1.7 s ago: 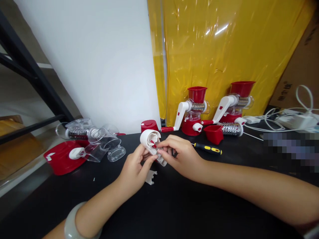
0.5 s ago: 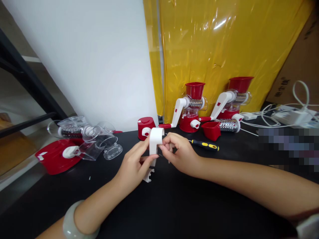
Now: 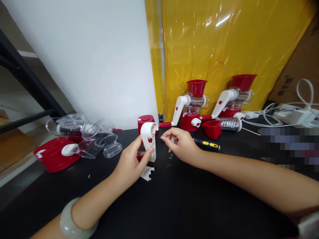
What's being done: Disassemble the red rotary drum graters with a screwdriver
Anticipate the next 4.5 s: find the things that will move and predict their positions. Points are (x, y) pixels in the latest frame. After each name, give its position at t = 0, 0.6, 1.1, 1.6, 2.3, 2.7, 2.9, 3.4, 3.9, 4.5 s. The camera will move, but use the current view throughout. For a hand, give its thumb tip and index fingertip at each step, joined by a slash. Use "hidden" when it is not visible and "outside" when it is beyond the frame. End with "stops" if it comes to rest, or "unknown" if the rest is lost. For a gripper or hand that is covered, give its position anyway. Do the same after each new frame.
white crank handle with red grip: (149, 141) (155, 144) (158, 147) (157, 145) (155, 147) (154, 149) (154, 150) (156, 151) stops
small red release clip: (150, 140) hidden hidden hidden (156, 141) (156, 140) (158, 139) hidden hidden hidden
left hand: (151, 148)/(151, 136) (155, 154)/(157, 143) (157, 156)/(157, 140) (156, 154)/(157, 143) (154, 150)/(156, 138) (151, 149)/(155, 136) (151, 149)/(155, 137) (155, 150)/(159, 140) (156, 153)/(160, 142) (155, 153)/(160, 140)
right hand: (162, 140)/(162, 141) (155, 147)/(159, 146) (160, 153)/(162, 147) (155, 149)/(162, 142) (160, 144)/(160, 145) (163, 142)/(159, 142) (163, 142)/(159, 144) (163, 142)/(164, 146) (162, 142)/(166, 146) (161, 149)/(156, 139)

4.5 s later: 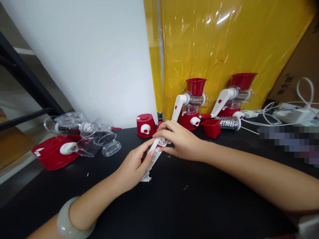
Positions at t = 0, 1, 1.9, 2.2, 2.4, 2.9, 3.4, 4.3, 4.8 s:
white crank handle with red grip: (154, 152) (157, 154) (141, 146) (131, 150) (128, 148) (123, 154) stops
small red release clip: hidden hidden (159, 155) (165, 152) (167, 151) stops
small metal spring: (186, 187) (186, 187) (186, 187) (186, 187) (186, 187) (187, 188) (184, 174) (180, 157) (180, 157)
flat white crank cover: (145, 178) (145, 178) (145, 178) (145, 178) (145, 178) (140, 180) (134, 182) (123, 155) (126, 153)
left hand: (154, 152)/(158, 139) (156, 159)/(164, 145) (129, 148)/(138, 138) (119, 153)/(128, 141) (120, 151)/(126, 140) (137, 168)/(135, 159) (133, 177)/(130, 176) (127, 154)/(120, 150) (130, 150)/(124, 147)
right hand: (160, 148)/(155, 138) (163, 154)/(161, 147) (163, 156)/(158, 157) (167, 150)/(166, 154) (169, 149)/(170, 153) (196, 201)/(189, 184) (180, 166)/(181, 165) (170, 153)/(176, 150) (170, 153)/(176, 150)

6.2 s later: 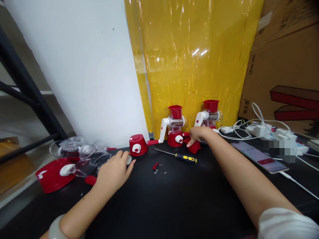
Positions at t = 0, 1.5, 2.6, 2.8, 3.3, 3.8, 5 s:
red food pusher: (194, 146) (191, 142) (174, 135) stops
red food pusher: (175, 112) (175, 112) (131, 94) (142, 102) (149, 97) (176, 121) (177, 128)
red grater base with white knob: (175, 139) (175, 139) (140, 133) (141, 141) (137, 144) (129, 139) (129, 139)
clear plastic grater housing: (176, 123) (176, 123) (135, 109) (141, 117) (147, 119) (130, 111) (129, 110)
steel grating drum: (177, 122) (177, 122) (136, 110) (143, 118) (147, 122) (131, 114) (131, 113)
white crank handle with red grip: (163, 130) (161, 126) (117, 122) (124, 124) (128, 126) (112, 122) (111, 122)
left hand: (132, 160)/(127, 159) (172, 123)/(163, 116) (132, 118)/(116, 109) (137, 125)/(125, 114) (141, 130)/(132, 117) (126, 122)/(113, 112) (125, 122)/(112, 111)
right hand: (187, 142)/(192, 141) (193, 137)/(197, 137) (171, 132)/(173, 129) (167, 101)/(167, 102) (151, 92)/(154, 96) (175, 121)/(175, 119) (176, 130)/(177, 128)

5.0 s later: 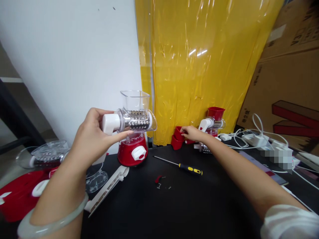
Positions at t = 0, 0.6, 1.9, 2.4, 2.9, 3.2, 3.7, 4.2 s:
red grater base with white knob: (133, 151) (132, 151) (132, 151) (131, 151) (147, 147) (140, 162) (148, 203) (152, 185)
clear plastic grater housing: (136, 117) (135, 117) (135, 117) (136, 118) (139, 106) (142, 106) (146, 137) (151, 139)
steel grating drum: (137, 120) (137, 120) (136, 121) (137, 121) (141, 110) (143, 110) (148, 142) (152, 144)
white crank handle with red grip: (110, 129) (110, 129) (110, 129) (111, 129) (114, 124) (112, 122) (120, 156) (131, 155)
left hand: (129, 131)/(112, 116) (129, 130)/(111, 116) (129, 131)/(112, 117) (129, 131)/(113, 117) (139, 125)/(111, 105) (136, 123)/(106, 104) (142, 157)/(119, 145) (149, 157)/(130, 145)
right hand: (180, 136)/(179, 133) (180, 134)/(179, 131) (178, 134)/(178, 130) (177, 137)/(179, 136) (184, 106)/(178, 108) (168, 150)/(167, 146) (168, 194)/(160, 195) (167, 202)/(157, 201)

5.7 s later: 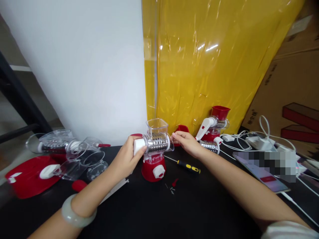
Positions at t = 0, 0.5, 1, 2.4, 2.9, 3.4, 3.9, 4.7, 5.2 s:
steel grating drum: (158, 143) (158, 144) (159, 144) (160, 140) (164, 143) (183, 138) (191, 149) (190, 153) (190, 153)
white crank handle with red grip: (139, 148) (139, 144) (139, 143) hidden (129, 177) (129, 193) (127, 195) (119, 200) (119, 200)
right hand: (172, 136)/(171, 142) (163, 151)/(162, 148) (164, 150)/(164, 149) (167, 144)/(165, 141) (166, 150)/(166, 145) (186, 127)/(189, 136) (189, 136)/(193, 143) (184, 131)/(188, 132) (143, 129)/(157, 126)

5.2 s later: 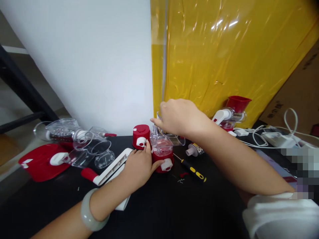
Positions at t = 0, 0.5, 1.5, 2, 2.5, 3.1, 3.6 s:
red grater base with white knob: (163, 161) (163, 161) (163, 155) (163, 155) (146, 120) (142, 122) (142, 122)
clear plastic grater housing: (164, 137) (164, 138) (209, 149) (227, 154) (222, 155) stops
left hand: (161, 159)/(150, 155) (159, 160)/(151, 154) (158, 158)/(150, 142) (163, 157)/(157, 136) (143, 121)/(140, 102) (142, 119)/(143, 111) (142, 119)/(142, 107)

